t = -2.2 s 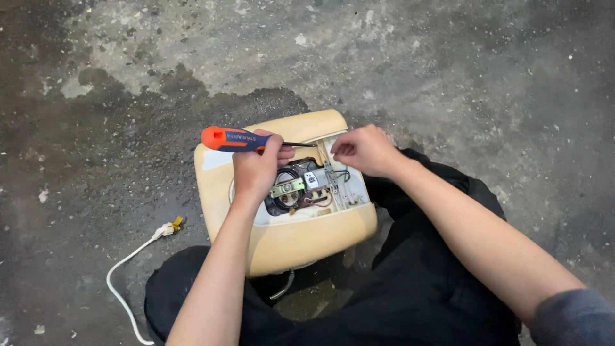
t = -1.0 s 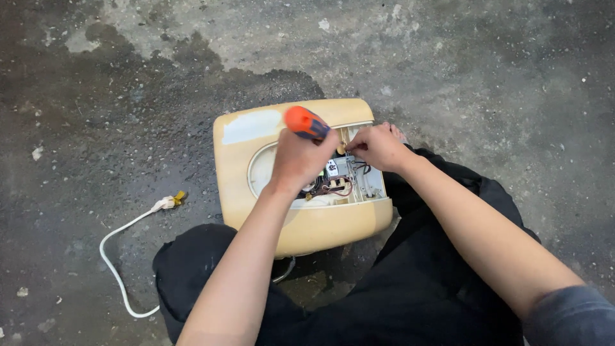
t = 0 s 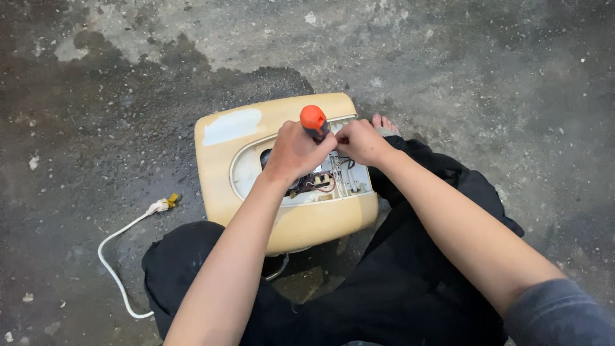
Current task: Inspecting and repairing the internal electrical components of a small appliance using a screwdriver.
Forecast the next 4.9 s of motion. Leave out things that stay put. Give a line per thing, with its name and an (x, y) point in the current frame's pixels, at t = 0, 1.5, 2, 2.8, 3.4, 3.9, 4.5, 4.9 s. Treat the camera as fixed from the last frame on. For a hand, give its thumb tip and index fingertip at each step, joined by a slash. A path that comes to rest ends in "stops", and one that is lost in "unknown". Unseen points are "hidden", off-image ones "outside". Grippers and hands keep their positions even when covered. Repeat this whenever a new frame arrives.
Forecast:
orange and blue screwdriver: (317, 129) (338, 113) (345, 124) (346, 119) (336, 117) (343, 123) (347, 129) (346, 130)
left hand: (331, 134)/(315, 145) (350, 132)/(331, 98) (360, 129)/(349, 88) (361, 121)/(349, 99) (347, 118)/(337, 98) (358, 132)/(346, 110) (348, 142)/(346, 106) (352, 146)/(349, 119)
right hand: (342, 148)/(338, 148) (338, 136)/(335, 130) (336, 148)/(342, 137) outside/(319, 328) (372, 106)/(366, 71) (333, 126)/(342, 104) (350, 132)/(341, 109) (349, 138)/(344, 110)

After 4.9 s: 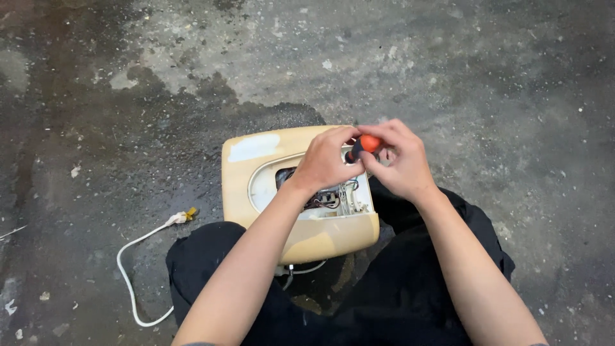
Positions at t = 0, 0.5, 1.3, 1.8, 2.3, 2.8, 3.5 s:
right hand: (363, 154)/(359, 130) (350, 152)/(370, 136) (349, 154)/(366, 133) (362, 154)/(363, 126) (351, 147)/(366, 132) (343, 149)/(366, 132) (347, 141)/(372, 115)

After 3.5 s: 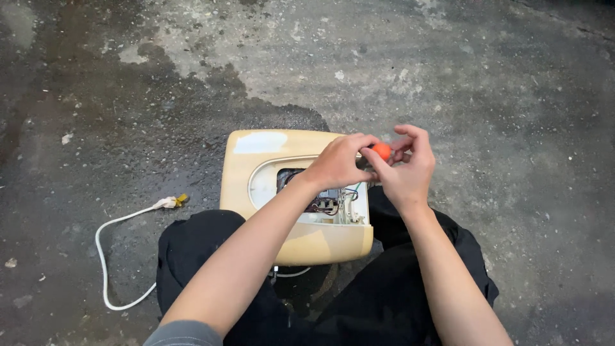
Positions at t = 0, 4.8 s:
right hand: (368, 150)/(398, 130) outside

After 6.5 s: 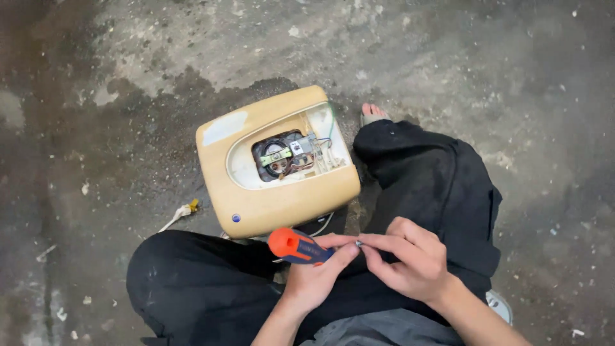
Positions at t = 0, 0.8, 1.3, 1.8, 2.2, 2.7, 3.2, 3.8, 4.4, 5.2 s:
orange and blue screwdriver: (312, 252) (268, 248) (264, 256) (281, 272) (284, 266) (262, 250) (250, 245) (271, 234) stops
small silver screw: (358, 244) (305, 241) (302, 241) (303, 244) (301, 248) (295, 249) (284, 239) (306, 230) stops
left hand: (352, 249)/(357, 244) (305, 247)/(305, 243) (307, 247)/(303, 243) (295, 249)/(298, 249) (294, 254)/(296, 256) (296, 254)/(294, 254) (285, 242)/(284, 241) (305, 235)/(305, 237) (304, 235)/(305, 235) (305, 232)/(305, 227)
right hand: (369, 244)/(367, 236) (310, 246)/(299, 238) (307, 243)/(301, 239) (312, 242)/(306, 242) (306, 242)/(305, 248) (320, 243)/(294, 244) (321, 225)/(309, 195) (312, 227)/(315, 190) (311, 228)/(319, 187) (307, 229)/(313, 190)

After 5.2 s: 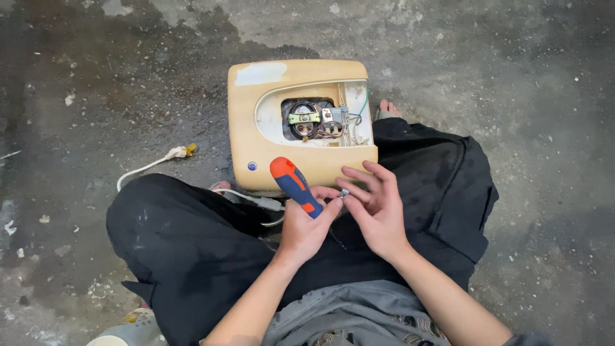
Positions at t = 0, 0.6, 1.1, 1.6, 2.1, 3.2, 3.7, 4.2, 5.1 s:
orange and blue screwdriver: (304, 197) (307, 199) (301, 194) (307, 154) (284, 141) (251, 124) (258, 122) (283, 142) (285, 141)
small silver screw: (341, 196) (339, 202) (336, 207) (337, 182) (317, 160) (283, 120) (291, 128) hidden hidden
short yellow wire: hidden hidden hidden hidden hidden hidden (322, 91) (307, 119) (305, 122)
left hand: (340, 201)/(338, 198) (341, 206)/(332, 195) (333, 214)/(330, 210) (336, 183)/(330, 175) (318, 162)/(313, 155) (283, 122)/(280, 124) (289, 132)/(285, 132) (296, 157)/(294, 157) (293, 157)/(293, 157)
right hand: (346, 199)/(364, 164) (346, 199)/(339, 197) (342, 200)/(344, 178) (332, 176)/(333, 160) (318, 158)/(323, 147) (375, 120)/(372, 119) (345, 75)/(334, 92) (299, 132)/(311, 135) (297, 134)/(294, 138)

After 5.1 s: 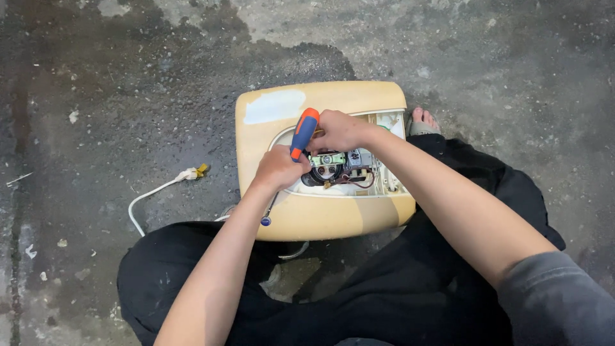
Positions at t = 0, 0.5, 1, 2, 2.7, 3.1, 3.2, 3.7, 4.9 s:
short yellow wire: (319, 132) (317, 132) (314, 133) (314, 130) (311, 133) (309, 135) (309, 136) (307, 130) hidden
left hand: (306, 168)/(306, 167) (305, 161)/(302, 164) (302, 162)/(303, 164) (299, 156)/(298, 158) (298, 157)/(302, 154) (299, 159)/(302, 155) (299, 158)/(303, 154) (299, 155)/(302, 153) (307, 155)/(304, 152)
right hand: (309, 147)/(307, 149) (308, 148)/(307, 148) (306, 146)/(306, 150) (305, 143)/(310, 152) (302, 159)/(310, 152) (306, 161)/(315, 153) (306, 159)/(314, 153) (307, 155)/(314, 149) (301, 143)/(305, 145)

